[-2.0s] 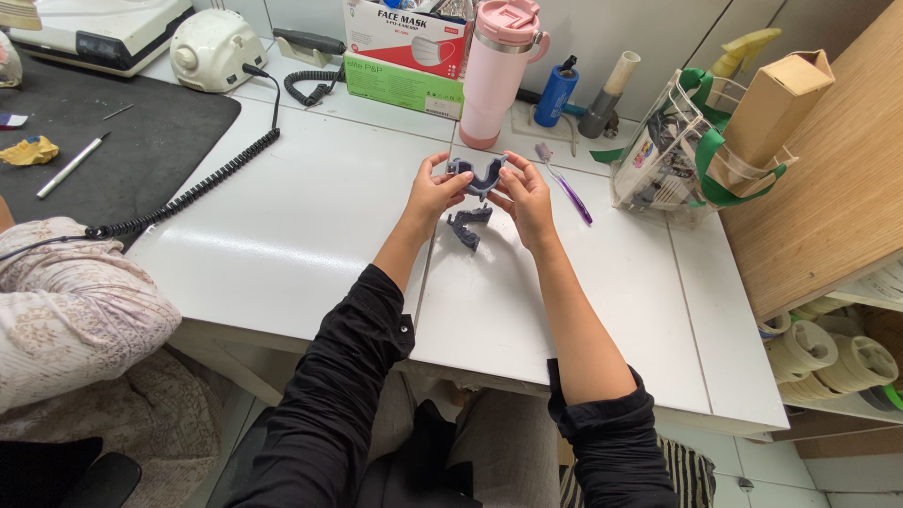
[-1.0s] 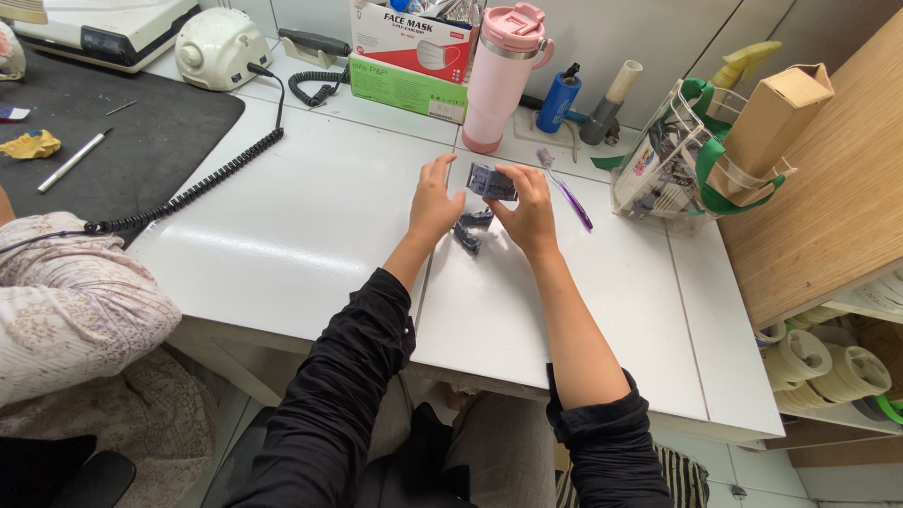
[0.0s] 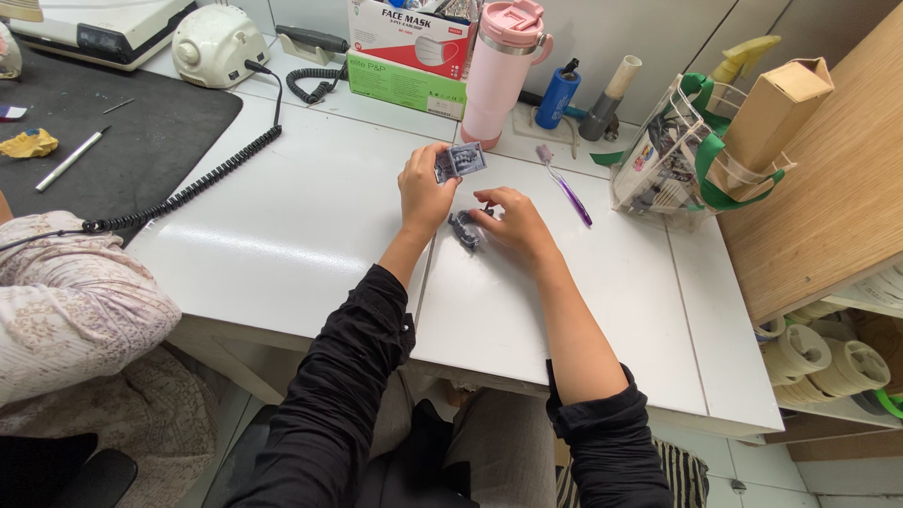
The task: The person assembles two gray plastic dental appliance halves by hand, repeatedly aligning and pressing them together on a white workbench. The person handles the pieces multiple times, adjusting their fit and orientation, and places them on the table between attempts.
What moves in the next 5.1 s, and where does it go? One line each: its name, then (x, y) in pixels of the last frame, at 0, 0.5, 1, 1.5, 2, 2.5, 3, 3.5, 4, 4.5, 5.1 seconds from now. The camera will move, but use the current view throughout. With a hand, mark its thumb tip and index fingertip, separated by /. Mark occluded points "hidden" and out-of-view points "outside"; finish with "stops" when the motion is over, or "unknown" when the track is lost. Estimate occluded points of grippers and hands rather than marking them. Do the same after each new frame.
gray dental arch model with hollow base: (461, 161) (479, 164) (494, 180) (492, 182) (476, 177) (482, 193) (482, 188) (480, 194) (485, 193) (477, 191) (469, 185)
gray dental arch model with teeth: (467, 229) (508, 195) (505, 210) (503, 214) (519, 201) (545, 182) stops
left hand: (458, 180)/(447, 150) (464, 186)/(457, 153) (474, 195)/(478, 159) (474, 191)/(476, 154) (462, 167)/(464, 145) (468, 179)/(480, 169) (458, 176)/(480, 172) (461, 178)/(482, 176) (465, 177)/(484, 175) (455, 169)/(476, 171) (438, 165)/(470, 165)
right hand: (474, 214)/(477, 196) (523, 179)/(535, 167) (515, 175)/(518, 154) (509, 185)/(508, 162) (485, 188)/(492, 164) (494, 188)/(494, 164) (492, 194)/(496, 167) (499, 196)/(492, 169) (498, 193)/(492, 167) (497, 188)/(492, 157) (505, 184)/(493, 156)

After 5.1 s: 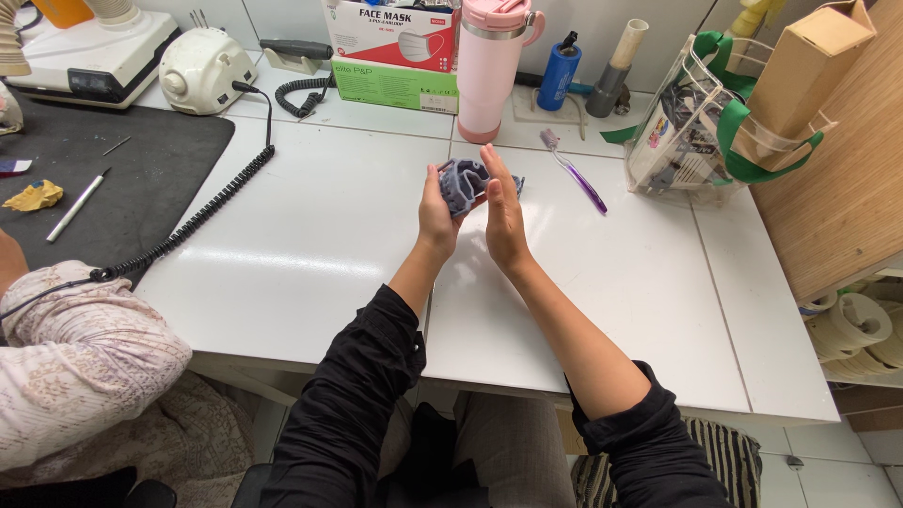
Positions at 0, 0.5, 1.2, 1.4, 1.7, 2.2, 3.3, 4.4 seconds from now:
gray dental arch model with hollow base: (463, 185) (462, 181) (496, 164) (481, 157) (479, 160) (489, 157) (474, 161) (473, 163)
left hand: (428, 167)/(462, 163) (424, 163)/(463, 162) (490, 187)/(475, 154) (483, 180)/(460, 154) (476, 184)/(456, 156) (479, 190)/(463, 146) (464, 168)/(471, 157) (464, 169)/(470, 158)
right hand: (496, 182)/(483, 152) (494, 178)/(490, 161) (520, 175)/(528, 143) (529, 164)/(521, 146) (499, 171)/(480, 163) (490, 174)/(499, 157) (479, 182)/(481, 168) (479, 181)/(481, 168)

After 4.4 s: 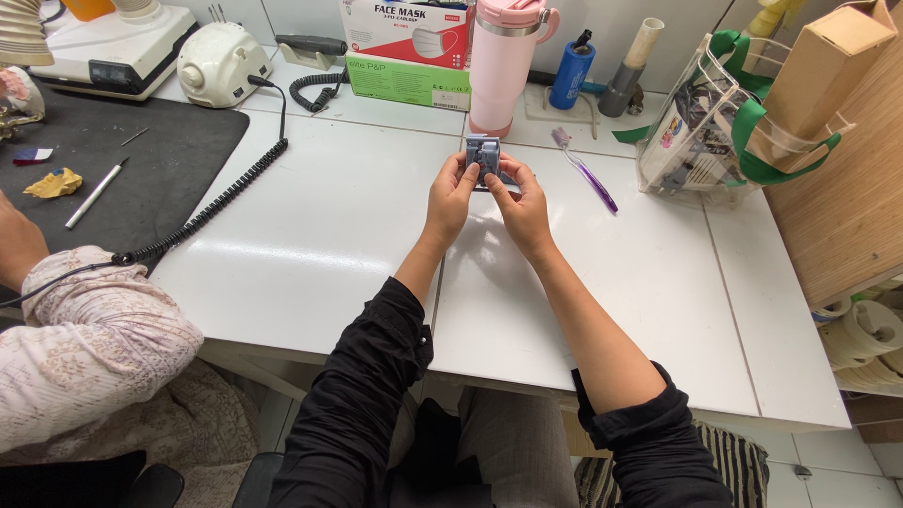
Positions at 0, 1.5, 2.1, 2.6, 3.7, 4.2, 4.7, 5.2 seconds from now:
gray dental arch model with hollow base: (483, 159) (467, 168) (478, 177) (478, 201) (479, 190) (478, 180) (479, 174) (478, 171)
gray dental arch model with teeth: (528, 186) (528, 186) (528, 186) (528, 186) (498, 181) (500, 177) (485, 195) (476, 197)
left hand: (473, 165)/(480, 154) (483, 169)/(459, 142) (462, 162)/(443, 145) (459, 180)/(456, 167) (455, 189)/(465, 185) (457, 189)/(467, 181) stops
right hand: (488, 178)/(491, 165) (473, 194)/(485, 167) (496, 175)/(504, 161) (497, 184)/(502, 179) (516, 184)/(519, 175) (507, 195)/(514, 195) (510, 200)/(509, 185) (507, 198)/(504, 178)

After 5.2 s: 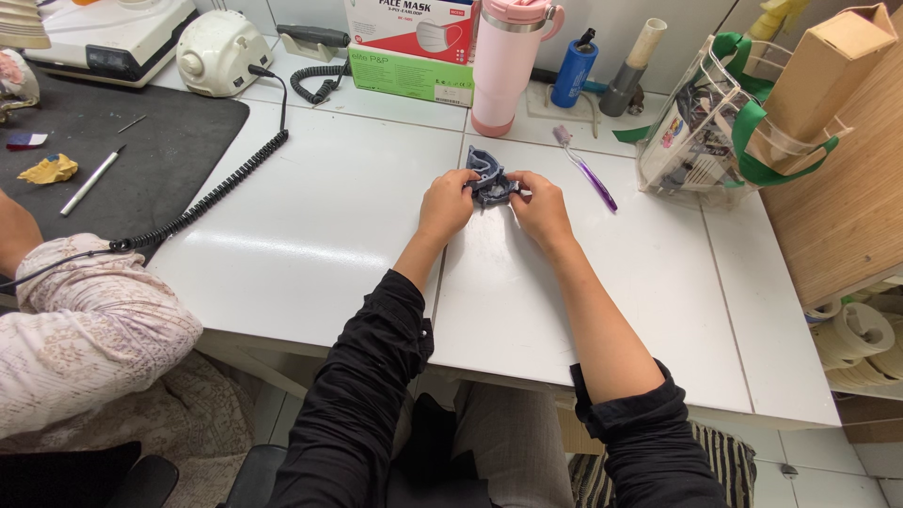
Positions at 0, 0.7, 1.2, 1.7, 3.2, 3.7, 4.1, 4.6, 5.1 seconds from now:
gray dental arch model with hollow base: (483, 168) (483, 170) (469, 166) (467, 169) (482, 179) (487, 182) stops
gray dental arch model with teeth: (498, 192) (499, 193) (499, 201) (490, 209) (489, 203) (495, 202) (492, 201) (494, 200) (501, 207)
left hand: (467, 189)/(475, 179) (471, 194)/(477, 184) (469, 189)/(466, 176) (450, 184)/(468, 172) (454, 181)/(469, 174) (464, 191)/(468, 178) (468, 183)/(473, 172) (476, 192)/(467, 170) (479, 212)/(477, 167)
right hand: (512, 195)/(508, 175) (518, 194)/(512, 176) (518, 208)/(518, 192) (494, 218)/(512, 215) (490, 210)/(502, 208) (506, 194)/(514, 196) (500, 213)/(517, 217) (503, 202)/(520, 204) (502, 198)/(511, 184)

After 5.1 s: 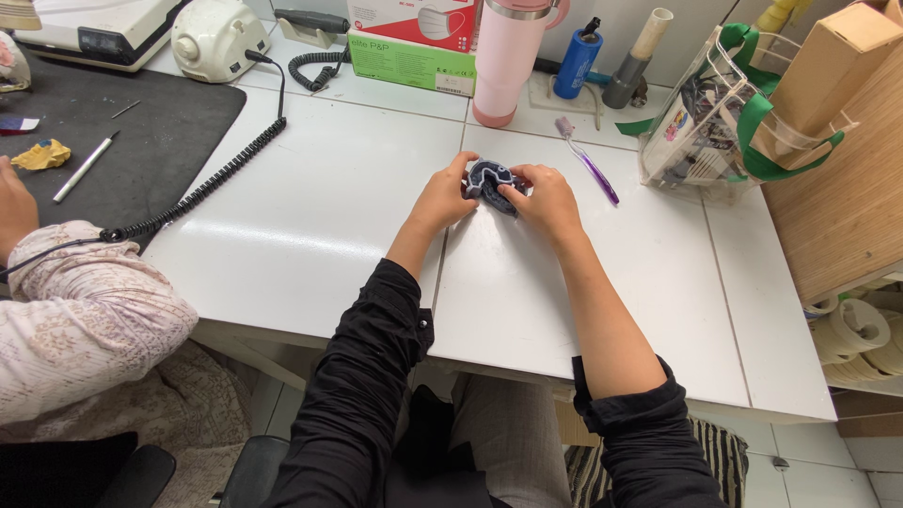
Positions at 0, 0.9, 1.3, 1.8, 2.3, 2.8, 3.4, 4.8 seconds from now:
gray dental arch model with hollow base: (488, 179) (491, 172) (532, 139) (496, 154) (481, 160) (501, 165) (560, 163) (515, 178)
gray dental arch model with teeth: (501, 199) (504, 204) (504, 204) (504, 204) (504, 204) (504, 204) (521, 205) (525, 220)
left hand: (478, 204)/(477, 159) (477, 203)/(475, 158) (488, 218)/(479, 177) (470, 151)/(477, 148) (465, 160)/(478, 155) (483, 164)/(492, 163) (509, 220)/(522, 200) (503, 226)/(517, 217)
right hand: (502, 190)/(511, 175) (501, 179)/(513, 169) (536, 152)/(548, 149) (505, 171)/(516, 153) (493, 180)/(503, 149) (514, 165)/(517, 151) (567, 164)/(576, 151) (531, 176)/(534, 159)

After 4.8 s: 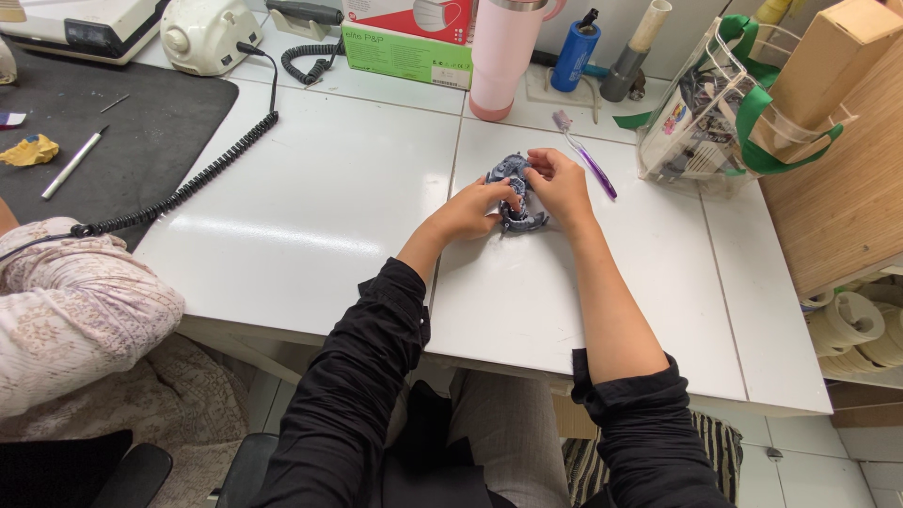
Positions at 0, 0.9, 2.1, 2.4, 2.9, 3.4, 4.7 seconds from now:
gray dental arch model with hollow base: (511, 172) (536, 153) (475, 189) (481, 193) (488, 196) (485, 197) (468, 198)
left hand: (499, 221)/(513, 212) (466, 167)/(484, 157) (488, 214)/(464, 166) (492, 220)/(474, 167) (493, 222)/(494, 165) (483, 218)/(496, 160) (437, 259)/(445, 168)
right hand: (527, 170)/(530, 153) (554, 161)/(563, 158) (512, 180)/(511, 174) (510, 182)/(509, 179) (508, 185)/(503, 179) (512, 173)/(504, 173) (491, 178)/(490, 169)

